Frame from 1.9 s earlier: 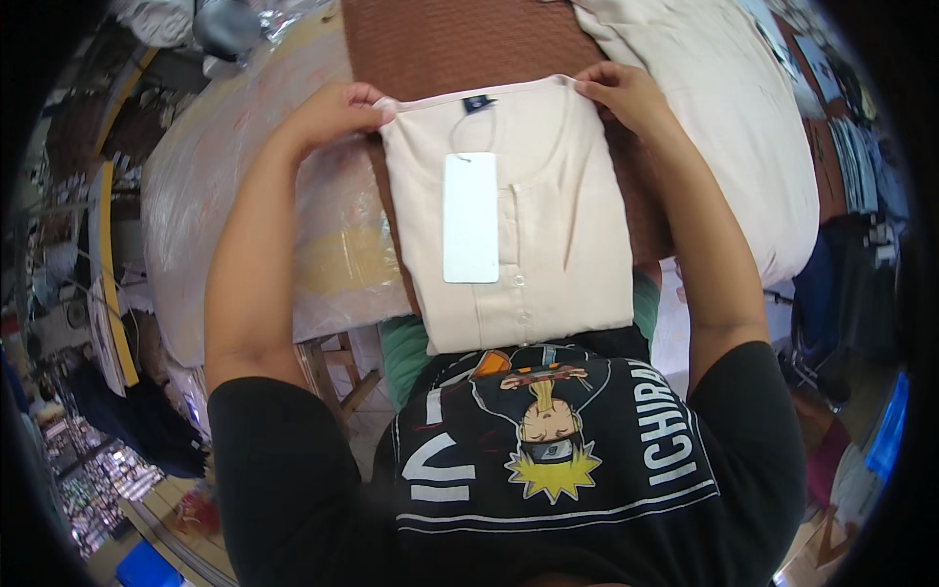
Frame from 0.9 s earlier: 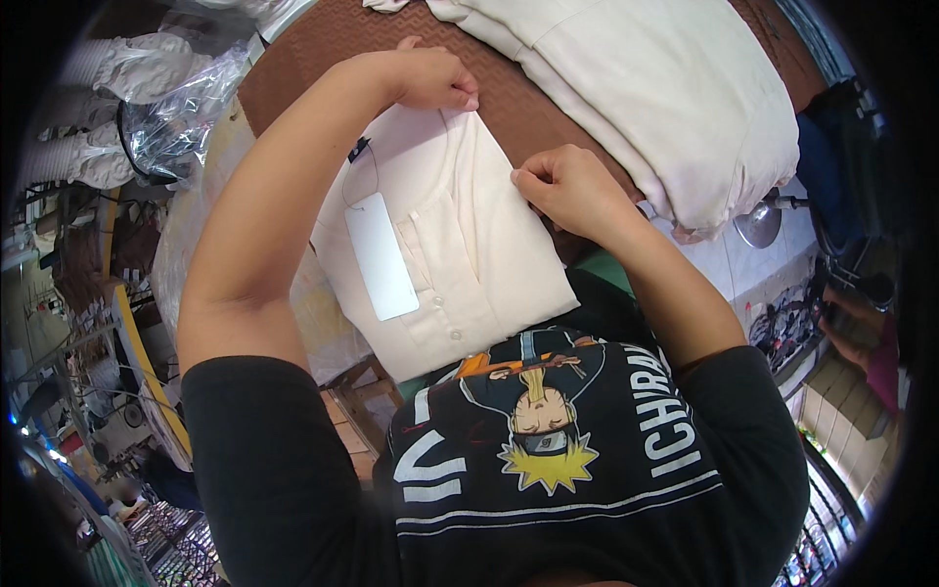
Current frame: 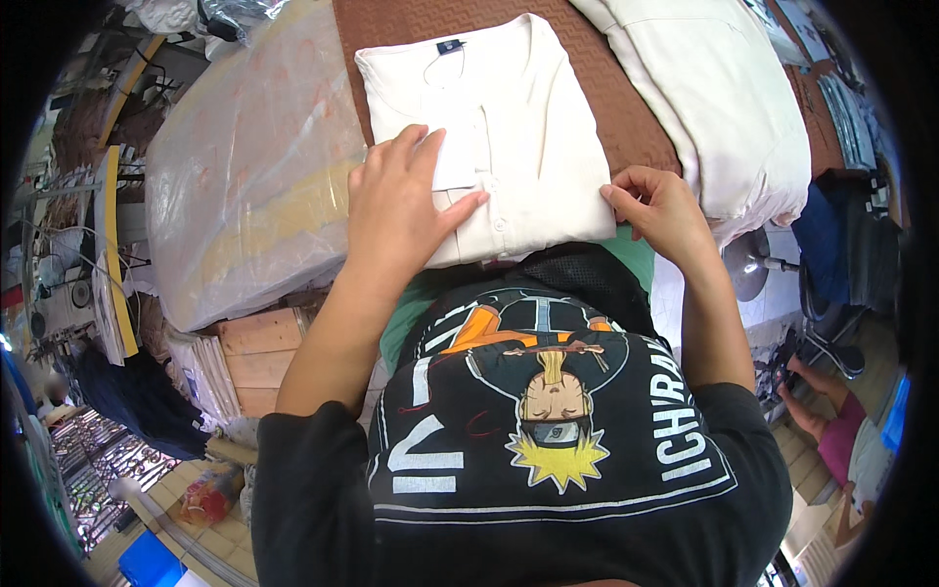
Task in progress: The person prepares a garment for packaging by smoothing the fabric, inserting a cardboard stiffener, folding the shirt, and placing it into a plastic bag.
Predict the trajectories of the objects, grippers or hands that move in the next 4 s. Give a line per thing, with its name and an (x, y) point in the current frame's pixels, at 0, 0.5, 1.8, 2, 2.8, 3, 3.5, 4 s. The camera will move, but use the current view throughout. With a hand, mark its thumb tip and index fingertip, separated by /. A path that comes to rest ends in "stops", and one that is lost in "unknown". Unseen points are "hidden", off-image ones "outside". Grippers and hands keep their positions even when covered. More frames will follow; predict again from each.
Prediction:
left hand: (461, 188)/(438, 136) (435, 141)/(414, 119) (381, 34)/(375, 19) (363, 61)/(363, 49) (371, 68)/(360, 89) (370, 75)/(361, 90) (535, 35)/(514, 25) (526, 39)/(505, 24)
right hand: (609, 193)/(616, 202) (610, 192)/(614, 204) (620, 109)/(623, 106) (575, 47)/(579, 40) (547, 32)/(553, 34) (538, 21)/(541, 22) (529, 23)/(533, 24) (532, 23)/(531, 24)

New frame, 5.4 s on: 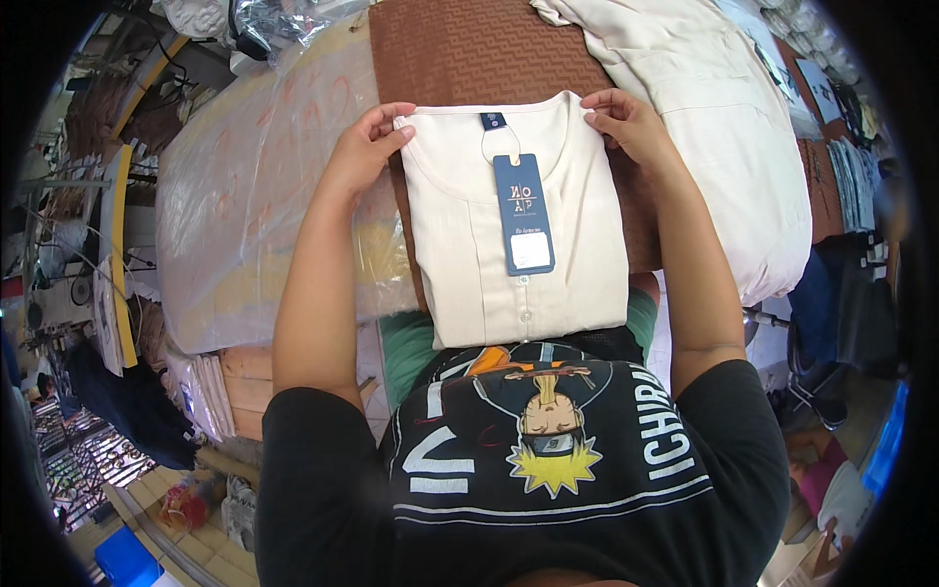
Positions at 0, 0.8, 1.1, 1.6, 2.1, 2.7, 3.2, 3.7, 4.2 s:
folded cream shirt with hang tag: (518, 223) (521, 226) (520, 225) (523, 222) (517, 214) (510, 158) (523, 160) (528, 153) (514, 160)
left hand: (414, 127)/(413, 113) (397, 227)/(389, 232) (428, 234)/(415, 237) (435, 195)/(426, 205) (434, 159)/(433, 160) (508, 75)/(520, 54) (466, 51)/(463, 20) (407, 185)/(404, 173) (379, 101)/(378, 117)
right hand: (588, 115)/(585, 109) (656, 211)/(653, 225) (629, 256)/(627, 273) (620, 252)/(601, 269) (600, 172)/(579, 173) (580, 203)/(586, 184) (638, 194)/(631, 177) (666, 179)/(659, 169) (602, 154)/(596, 112)

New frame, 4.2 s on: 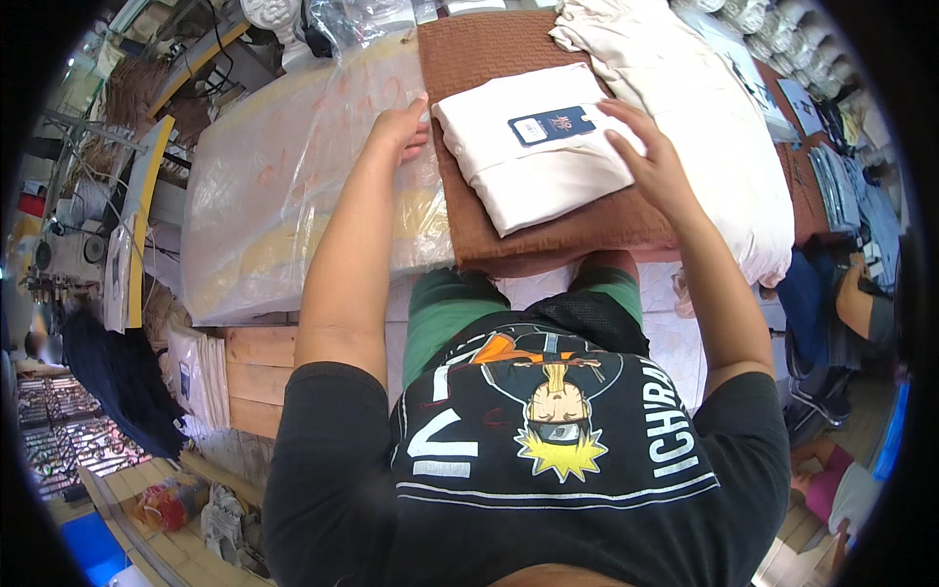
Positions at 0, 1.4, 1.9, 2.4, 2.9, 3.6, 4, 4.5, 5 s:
clear plastic bag: hidden hidden (350, 10) outside (456, 49) (469, 183) (453, 177) (473, 152) (507, 110)
left hand: (430, 97)/(422, 115) (498, 113)/(446, 93) (334, 31)/(331, 42) outside (263, 46)/outside (534, 171)/(510, 140) (517, 162)/(503, 145) (516, 127)/(512, 126) (486, 88)/(483, 84)
right hand: (609, 136)/(603, 107) (607, 117)/(615, 107) (598, 90)/(598, 73) (583, 13)/(548, 29) (630, 66)/(626, 46) (601, 170)/(599, 157) (606, 181)/(602, 168) (523, 158)/(500, 148) (556, 139)/(525, 120)

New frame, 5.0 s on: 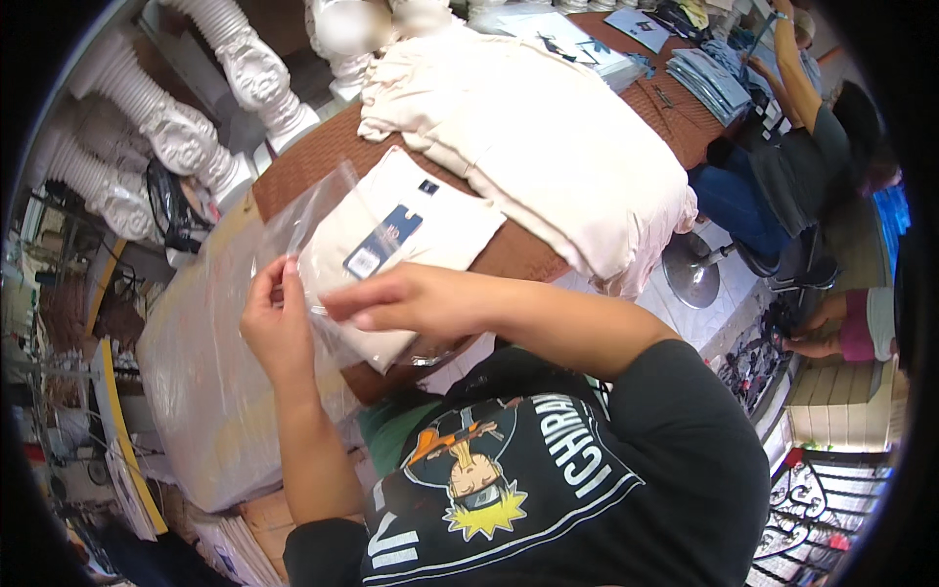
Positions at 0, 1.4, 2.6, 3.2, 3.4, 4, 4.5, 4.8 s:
clear plastic bag: (315, 279) (342, 253) (341, 258) (323, 269) (321, 312) (279, 369) (250, 311) (287, 278)
navy hang tag with white back: hidden (583, 78) (593, 101) (602, 93) (596, 97) (596, 97) hidden hidden
left hand: (292, 265)/(292, 257) (319, 244)/(318, 241) (317, 248)/(317, 247) (323, 272)/(317, 262) (331, 291)/(326, 281) (306, 323)/(304, 307) (317, 380)/(299, 371) (206, 482)/(200, 482)
right hand: (358, 290)/(331, 282) (604, 97)/(596, 91) (610, 107)/(601, 99) (601, 87)/(603, 74) (504, 132)/(495, 120) (299, 331)/(284, 324) (234, 246)/(224, 247) (239, 229)/(224, 238)

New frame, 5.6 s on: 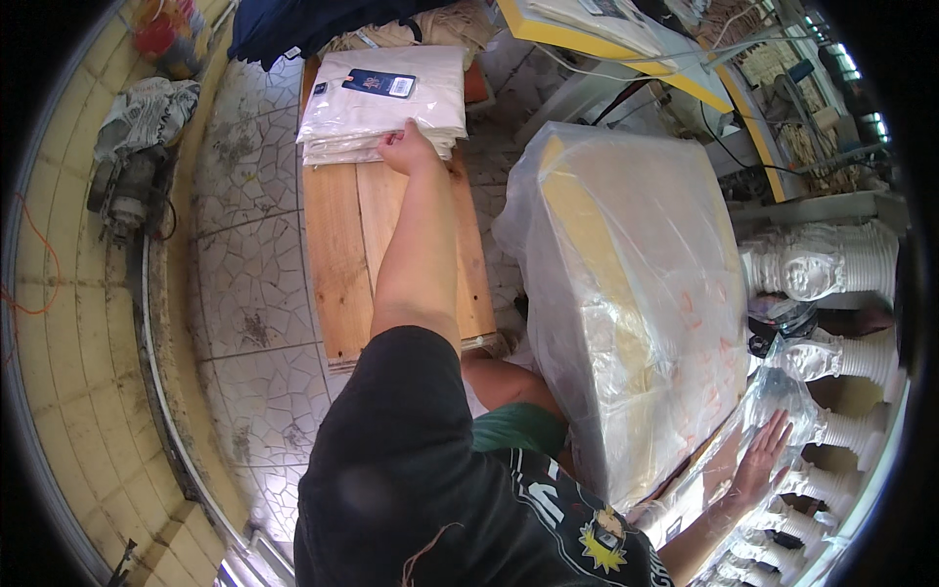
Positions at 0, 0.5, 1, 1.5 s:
clear plastic bag: (734, 460) (752, 439) (756, 434) hidden
bagged cream shirt: (384, 91) (384, 108) (394, 180) (399, 215)
left hand: (410, 116)/(392, 131) (410, 143)/(400, 146) (422, 217)/(413, 212) (426, 253)/(416, 252)

